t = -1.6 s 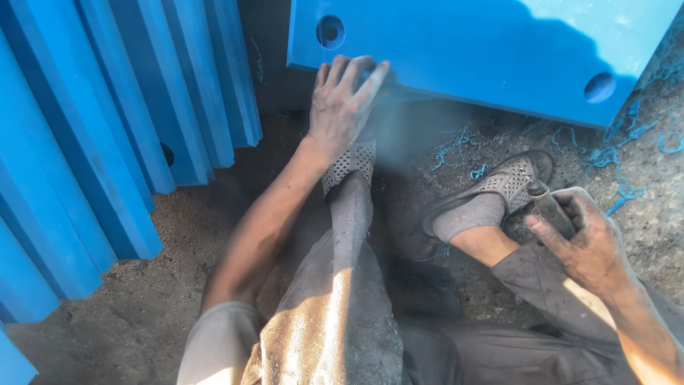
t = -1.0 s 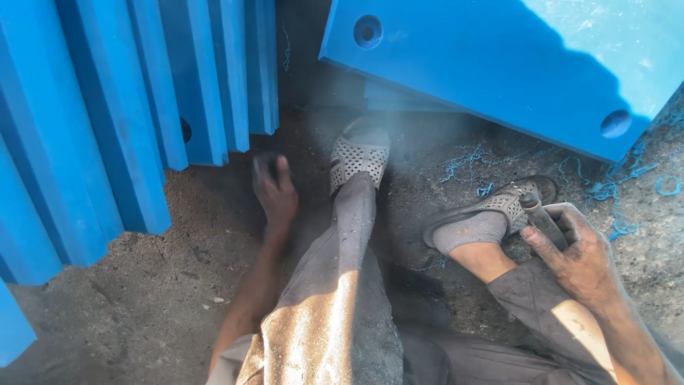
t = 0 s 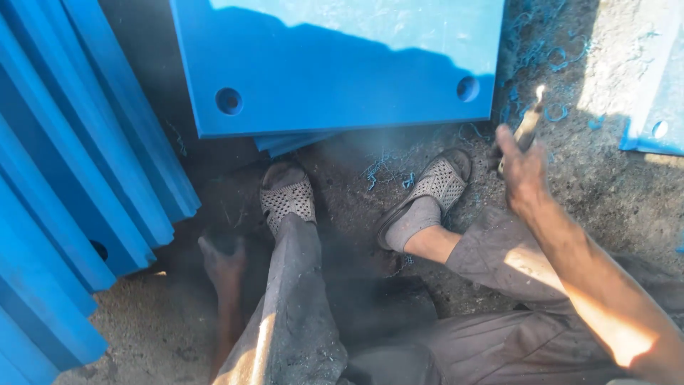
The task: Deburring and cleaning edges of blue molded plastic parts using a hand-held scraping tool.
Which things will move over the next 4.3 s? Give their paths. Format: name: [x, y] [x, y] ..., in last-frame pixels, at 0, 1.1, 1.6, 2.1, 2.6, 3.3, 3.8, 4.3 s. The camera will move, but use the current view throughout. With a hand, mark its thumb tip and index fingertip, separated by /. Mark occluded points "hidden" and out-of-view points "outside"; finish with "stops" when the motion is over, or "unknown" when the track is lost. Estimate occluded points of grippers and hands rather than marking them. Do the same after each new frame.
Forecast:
hand-held deburring tool: [525, 130] [513, 120] [559, 39] outside [518, 174] [393, 157] outside [440, 83]
blue plastic plate with four holes: [342, 48] [354, 29] [334, 62] [333, 72] [373, 85] outside outside outside
left hand: [235, 230]/[218, 226] [209, 68]/[202, 80] [192, 123]/[200, 144] [194, 134]/[205, 150] [201, 83]/[200, 100] outside outside outside

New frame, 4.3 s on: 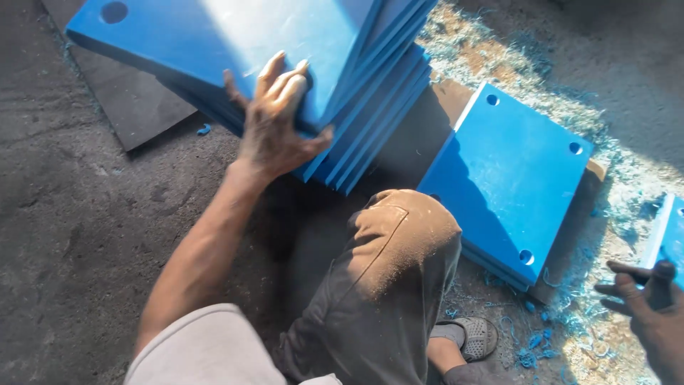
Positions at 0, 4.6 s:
hand-held deburring tool: [639, 274] [584, 282]
left hand: [331, 128]/[304, 74] [507, 258]/[493, 242]
right hand: [619, 275]/[613, 271] [569, 285]/[573, 276]

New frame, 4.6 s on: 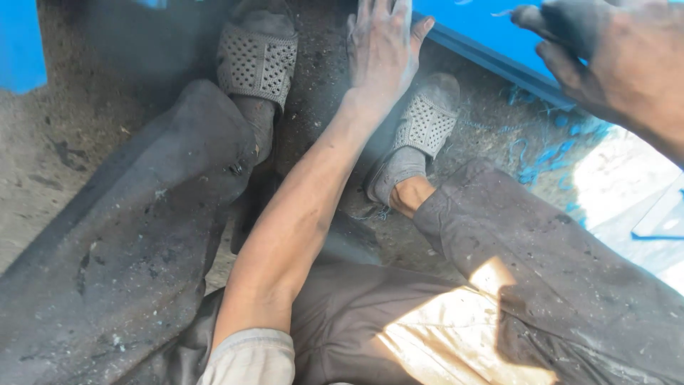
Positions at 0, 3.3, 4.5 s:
hand-held deburring tool: [566, 24] [665, 117] outside
blue plastic plate with four holes: [497, 30] [639, 70] [671, 61]
left hand: [428, 16]/outside [564, 13]/outside [593, 52]/[619, 31]
right hand: [536, 41]/[546, 15] [644, 125]/[665, 111] outside

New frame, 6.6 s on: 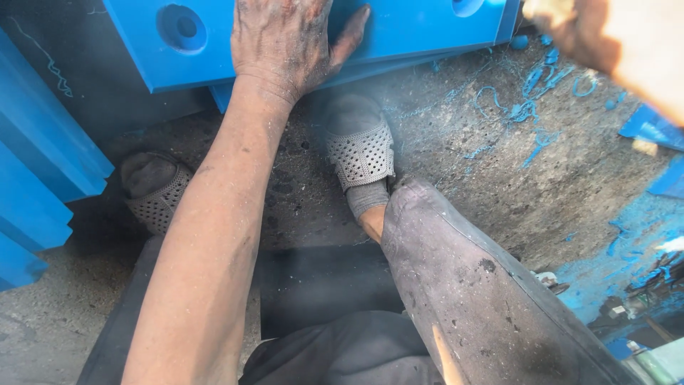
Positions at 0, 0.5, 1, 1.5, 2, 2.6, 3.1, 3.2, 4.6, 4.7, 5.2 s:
hand-held deburring tool: hidden hidden [568, 18] outside [447, 44] [345, 176] outside outside [500, 78] [510, 98] [450, 126]
blue plastic plate with four holes: [358, 27] [367, 24] [344, 9] outside outside outside outside outside [243, 87] [245, 86] [237, 94]
left hand: [353, 13]/outside [331, 14]/[317, 2] unknown

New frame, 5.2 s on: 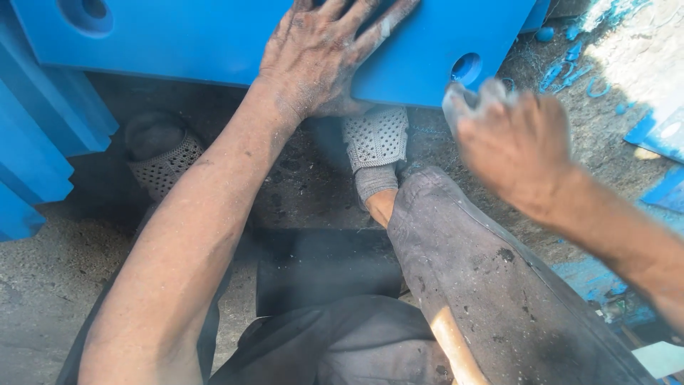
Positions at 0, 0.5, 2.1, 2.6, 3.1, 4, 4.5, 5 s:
hand-held deburring tool: [466, 102] [531, 105] [504, 118] [542, 103] [579, 88] hidden hidden [539, 14]
blue plastic plate with four holes: [256, 30] [269, 22] hidden hidden hidden outside outside outside
left hand: [352, 75]/[396, 17] [365, 110]/[411, 12] unknown
right hand: [472, 102]/[462, 82] [520, 120]/[544, 102] [498, 127]/[492, 102] [507, 66]/[520, 69] [563, 85]/[590, 68] unknown

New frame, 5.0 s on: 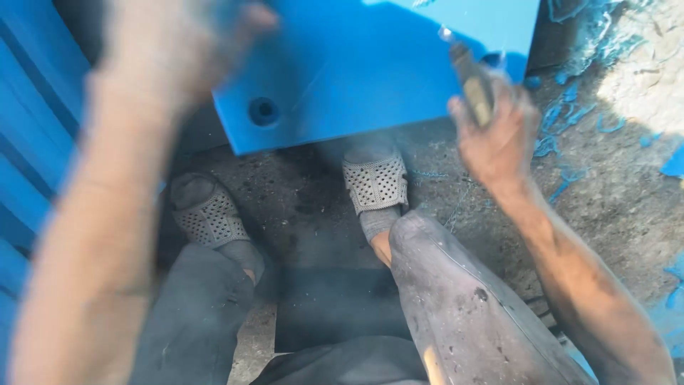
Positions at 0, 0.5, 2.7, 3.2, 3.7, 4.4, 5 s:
hand-held deburring tool: [473, 86] [477, 119] [479, 73] [522, 83] [493, 104] [477, 126] [492, 142]
blue plastic plate with four holes: [369, 48] [319, 81] hidden [370, 97] [318, 60] [321, 25] [379, 46]
left hand: [310, 58]/outside [354, 145]/[377, 65] unknown
right hand: [458, 93]/[487, 62] [473, 135]/[461, 101] [462, 84]/[468, 75] [513, 90]/[518, 78] [466, 118]/[511, 99] [445, 144]/[466, 136] [451, 150]/[457, 146]

